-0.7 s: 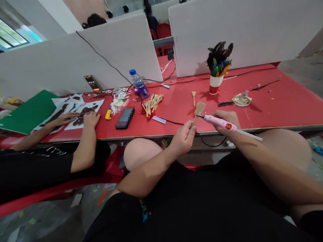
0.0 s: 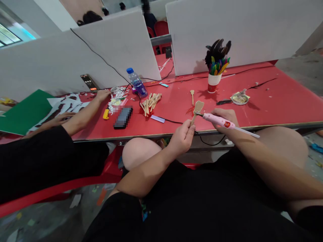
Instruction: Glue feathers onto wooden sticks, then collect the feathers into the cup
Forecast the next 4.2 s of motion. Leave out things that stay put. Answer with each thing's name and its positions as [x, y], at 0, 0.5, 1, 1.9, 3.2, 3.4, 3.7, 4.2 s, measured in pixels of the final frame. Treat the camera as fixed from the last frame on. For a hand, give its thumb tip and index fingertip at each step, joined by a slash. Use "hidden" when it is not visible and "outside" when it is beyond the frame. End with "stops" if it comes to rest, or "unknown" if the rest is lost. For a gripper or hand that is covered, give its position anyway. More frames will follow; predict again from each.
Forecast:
pink hot glue gun: [218, 120] [218, 120] [218, 120] [233, 104] [217, 125] [219, 123] [223, 117] [220, 122]
right hand: [206, 117]/[212, 122] [206, 117]/[213, 121] [205, 116]/[214, 122] [219, 106]/[217, 114] [204, 124]/[217, 130] [204, 123]/[213, 129] [206, 123]/[213, 128] [204, 122]/[211, 128]

